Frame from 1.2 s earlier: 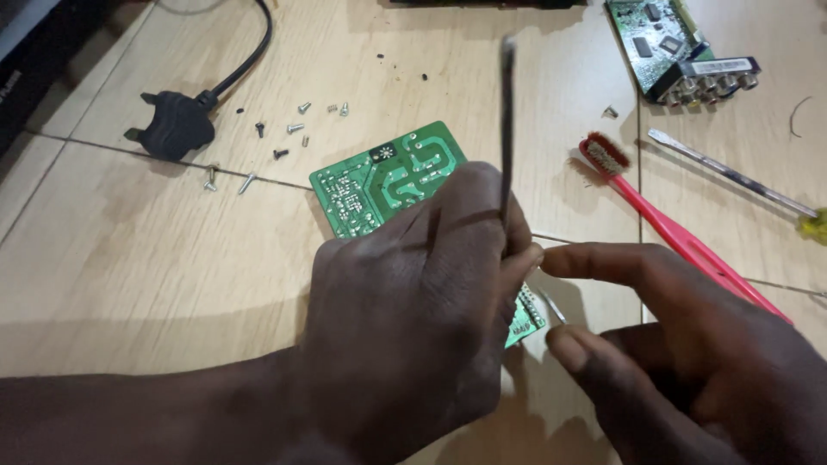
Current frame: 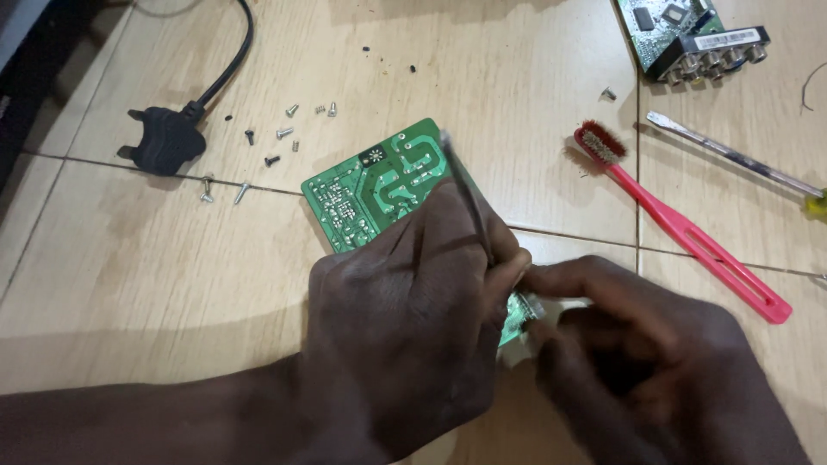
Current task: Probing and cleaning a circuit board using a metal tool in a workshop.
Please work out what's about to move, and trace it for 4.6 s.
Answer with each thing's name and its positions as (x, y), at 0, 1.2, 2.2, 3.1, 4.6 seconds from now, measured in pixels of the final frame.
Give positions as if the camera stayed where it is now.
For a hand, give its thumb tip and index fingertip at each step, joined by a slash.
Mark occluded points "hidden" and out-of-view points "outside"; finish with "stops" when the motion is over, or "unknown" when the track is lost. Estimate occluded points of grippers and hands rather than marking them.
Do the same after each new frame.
green circuit board: (413, 230) (415, 235) (416, 232) (417, 234) (456, 200)
thin metal rod with flattened end: (476, 213) (453, 217) (450, 214) (450, 209) (463, 151)
left hand: (497, 259)/(467, 255) (514, 261)/(490, 248) (518, 251)/(493, 247) (515, 254)/(489, 242) (555, 249)/(518, 247)
right hand: (540, 333)/(506, 320) (534, 325)/(492, 288) (532, 334)/(487, 271) (530, 307)/(507, 310) (678, 217)/(639, 210)

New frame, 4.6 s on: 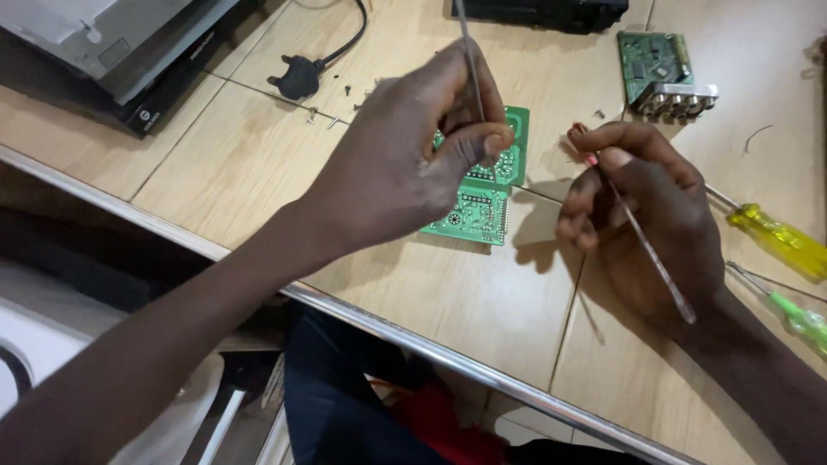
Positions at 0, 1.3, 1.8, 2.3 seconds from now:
thin metal rod with flattened end: (470, 65) (401, 129) (407, 127) (411, 129)
thin metal probe rod: (642, 238) (573, 159) (542, 168) (535, 149)
left hand: (509, 132)/(490, 127) (465, 178)/(458, 184) (466, 174)/(463, 188) (476, 181)/(465, 188)
right hand: (600, 160)/(578, 153) (522, 188)/(548, 177) (510, 181)/(503, 210) (503, 175)/(507, 180)

